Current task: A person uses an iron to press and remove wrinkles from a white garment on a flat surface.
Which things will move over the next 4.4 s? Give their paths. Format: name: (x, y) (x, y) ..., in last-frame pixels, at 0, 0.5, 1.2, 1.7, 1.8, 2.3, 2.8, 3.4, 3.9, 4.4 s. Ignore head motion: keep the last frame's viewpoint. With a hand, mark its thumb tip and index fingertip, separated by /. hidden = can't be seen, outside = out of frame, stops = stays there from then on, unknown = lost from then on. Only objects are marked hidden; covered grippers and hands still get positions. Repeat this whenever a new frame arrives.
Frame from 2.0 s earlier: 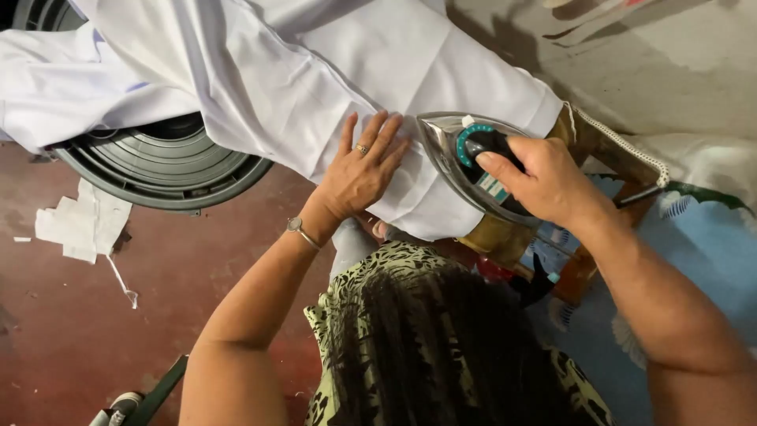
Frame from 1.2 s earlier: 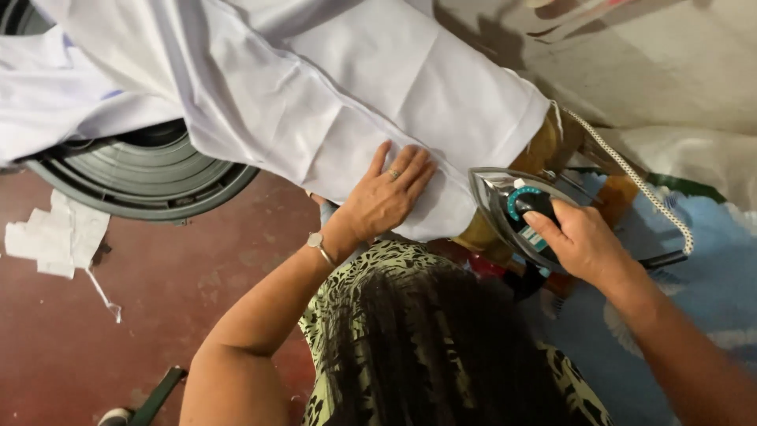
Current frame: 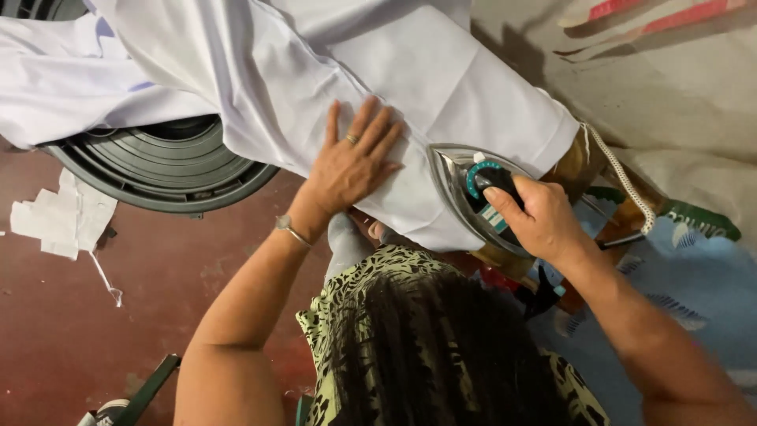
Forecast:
steel clothes iron with black handle and teal dial: (493, 196) (474, 180) (410, 127) (483, 185) (494, 196) (428, 142) (508, 214) (435, 137) (373, 108) (409, 130)
left hand: (405, 165)/(406, 122) (366, 136)/(366, 89) (343, 106)/(339, 53) (399, 118)/(322, 49) (399, 112)/(322, 49) (341, 80)/(319, 49) (379, 90)/(315, 48) (358, 77)/(320, 40) (261, 35)/outside unknown
right hand: (492, 192)/(517, 212) (478, 175)/(499, 200) (413, 110)/(430, 132) (488, 180)/(511, 198) (500, 194)/(506, 197) (417, 126)/(424, 135) (516, 218)/(530, 227) (437, 126)/(457, 141) (368, 89)/(397, 108) (411, 122)/(427, 139)

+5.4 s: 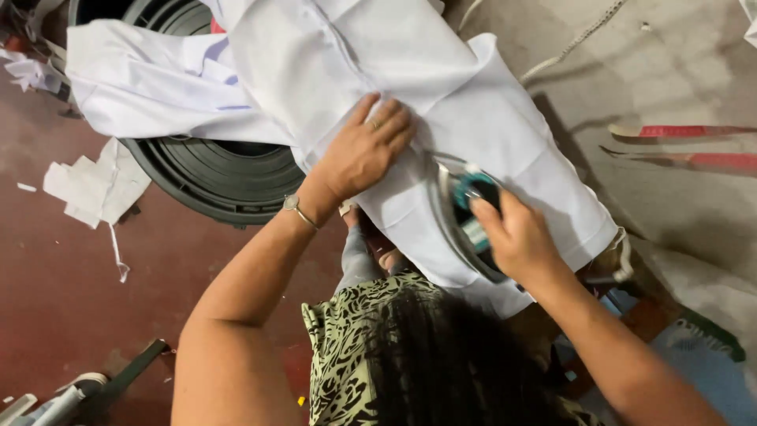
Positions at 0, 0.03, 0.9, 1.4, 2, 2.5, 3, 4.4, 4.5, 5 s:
steel clothes iron with black handle and teal dial: (475, 215) (483, 218) (480, 211) (480, 210) (443, 176) (416, 149) (440, 156) (443, 168) (446, 177) (549, 287)
white garment: (373, 101) (373, 101) (373, 101) (373, 101) (373, 101) (373, 101) (379, 114) (369, 105) (372, 106) (403, 138)
left hand: (404, 137)/(414, 123) (403, 139)/(412, 126) (384, 139)/(383, 95) (380, 144)/(375, 83) (379, 141)/(368, 76) (374, 139)/(362, 70) (373, 132)/(404, 93) (427, 146)/(445, 140) (424, 155)/(449, 147) (574, 281)/(567, 274)
right hand: (471, 198)/(487, 214) (481, 204)/(496, 222) (481, 195)/(494, 227) (483, 195)/(488, 220) (446, 159)/(462, 185) (409, 119)/(429, 139) (548, 296)/(544, 306) (527, 278)/(530, 289) (532, 284)/(533, 293) (610, 349)/(608, 351)

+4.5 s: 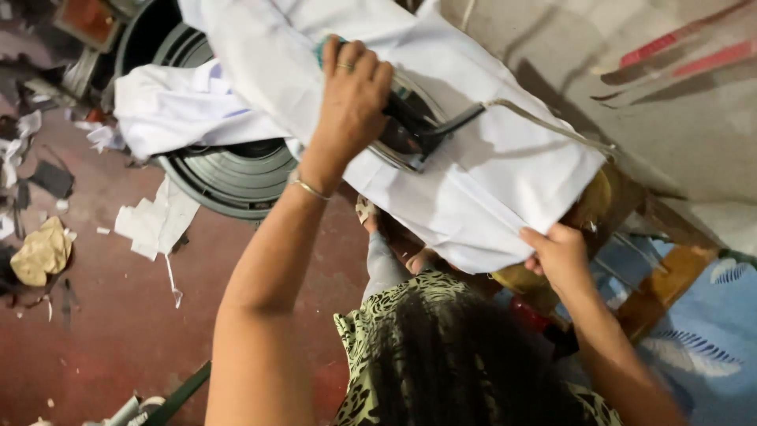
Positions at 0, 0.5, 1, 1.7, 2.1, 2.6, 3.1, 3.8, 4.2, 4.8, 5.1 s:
steel clothes iron with black handle and teal dial: (388, 114) (511, 206) (494, 190) (497, 202) (476, 175) (465, 168) (452, 157) (413, 129) (396, 118) (378, 96) (378, 99)
white garment: (361, 104) (398, 132) (407, 131) stops
left hand: (365, 97)/(381, 81) (531, 192)/(525, 188) (391, 155)/(407, 141) (418, 163)/(429, 140) (397, 135)/(402, 112) (391, 128)/(393, 101) (379, 127)/(378, 95) (357, 107)/(359, 74) (334, 89)/(344, 66) (305, 65)/(317, 46) (308, 69)/(315, 43)
right hand: (523, 232)/(528, 243) (640, 304)/(638, 308) (478, 192)/(481, 141) (490, 202)/(517, 196) (463, 172)/(491, 176) (460, 164)/(484, 166) (435, 149)/(465, 156) (399, 116)/(431, 121) (381, 102)/(417, 107) (365, 88)/(394, 86) (371, 96)/(403, 99)

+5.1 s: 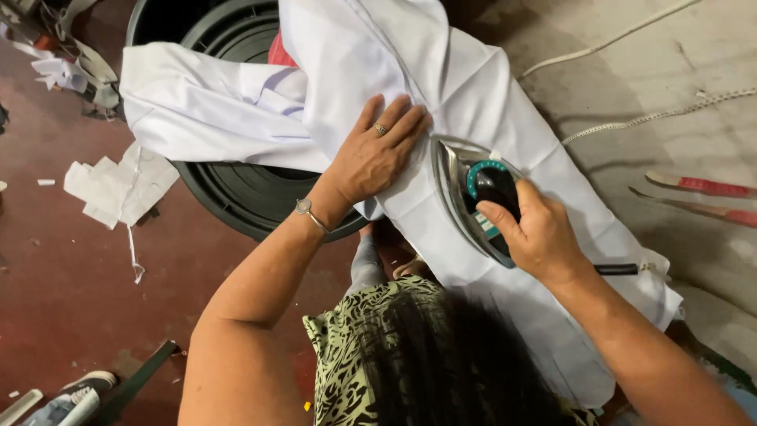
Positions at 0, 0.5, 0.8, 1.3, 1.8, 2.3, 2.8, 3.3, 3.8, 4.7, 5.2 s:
steel clothes iron with black handle and teal dial: (485, 199) (467, 176) (462, 168) (466, 160) (500, 184) (465, 153) (472, 183) (462, 142) (494, 192) (522, 236) (507, 234)
white garment: (440, 160) (440, 160) (440, 160) (440, 160) (440, 160) (440, 160) (440, 160) (428, 196) (447, 194) (431, 179) (432, 190)
left hand: (415, 145)/(429, 119) (405, 132)/(413, 99) (393, 116)/(396, 79) (402, 121)/(396, 70) (425, 161)/(394, 76) (382, 109)/(385, 63) (452, 161)/(480, 100) (456, 98)/(460, 109) (489, 169)/(497, 165) (370, 87)/(352, 66) (356, 77)/(352, 77)
right hand: (485, 200)/(513, 208) (461, 167)/(493, 176) (456, 157)/(489, 167) (459, 138)/(493, 148) (497, 157)/(521, 183) (454, 121)/(483, 142) (447, 167)/(462, 143) (561, 307)/(570, 302) (601, 351)/(614, 360) (515, 234)/(559, 253) (503, 232)/(532, 247)

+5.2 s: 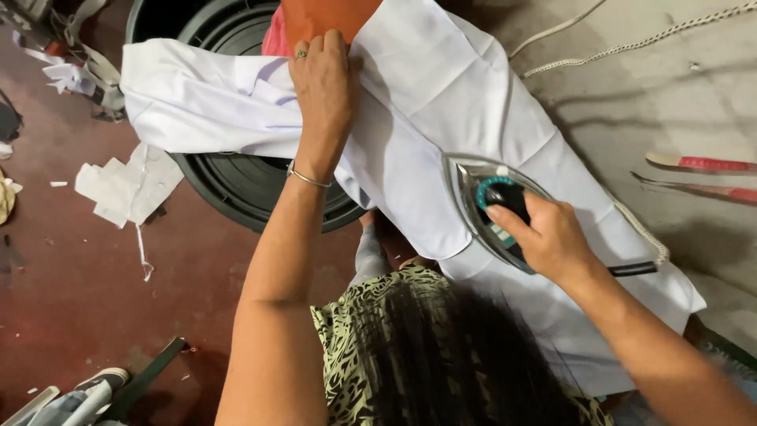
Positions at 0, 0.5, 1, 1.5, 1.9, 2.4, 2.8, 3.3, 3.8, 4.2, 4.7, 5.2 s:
steel clothes iron with black handle and teal dial: (500, 211) (518, 218) (518, 218) (502, 205) (492, 194) (464, 176) (469, 171) (449, 170) (448, 163) (457, 171) (464, 177) (451, 166)
white garment: (432, 178) (435, 176) (435, 176) (435, 176) (435, 176) (435, 176) (430, 165) stops
left hand: (346, 57)/(341, 57) (442, 168)/(450, 159) (429, 165)/(447, 149) (427, 163)/(436, 141) (418, 157)/(419, 120) (393, 128)/(395, 89) (369, 76)/(349, 65) (353, 57)/(338, 66) (344, 52)/(327, 53) (370, 86)/(353, 85) (364, 94)/(363, 103) (366, 93)/(359, 94)
right hand: (496, 208)/(527, 224) (513, 210)/(538, 235) (517, 218)/(544, 243) (496, 201)/(524, 222) (480, 187)/(512, 205) (458, 170)/(489, 188) (463, 162)/(488, 184) (441, 155)/(465, 171) (441, 143)/(473, 174) (446, 149)/(479, 182) (453, 154)/(488, 185) (439, 140)/(477, 166)

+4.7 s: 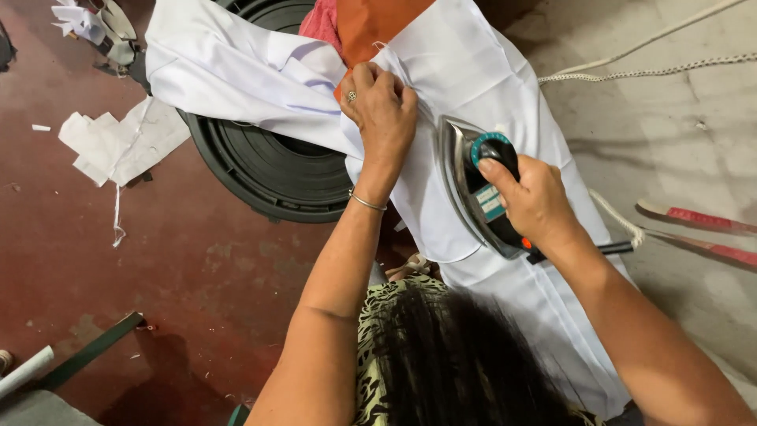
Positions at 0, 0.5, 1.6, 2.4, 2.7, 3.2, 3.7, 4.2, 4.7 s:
steel clothes iron with black handle and teal dial: (488, 187) (477, 174) (470, 165) (463, 145) (470, 155) (465, 154) (440, 109) (432, 105) (435, 117)
left hand: (402, 93)/(400, 101) (405, 92)/(398, 91) (396, 73)/(391, 80) (394, 59)/(386, 68) (395, 68)/(402, 67) (391, 63)/(400, 56) (360, 74)/(359, 58) (372, 85)/(368, 89) (356, 75)/(352, 74)
right hand: (483, 162)/(509, 198) (471, 147)/(501, 179) (470, 148)/(496, 175) (461, 124)/(486, 153) (469, 135)/(497, 166) (465, 135)/(492, 165) (427, 71)/(459, 118) (417, 59)/(451, 107) (423, 74)/(454, 120)

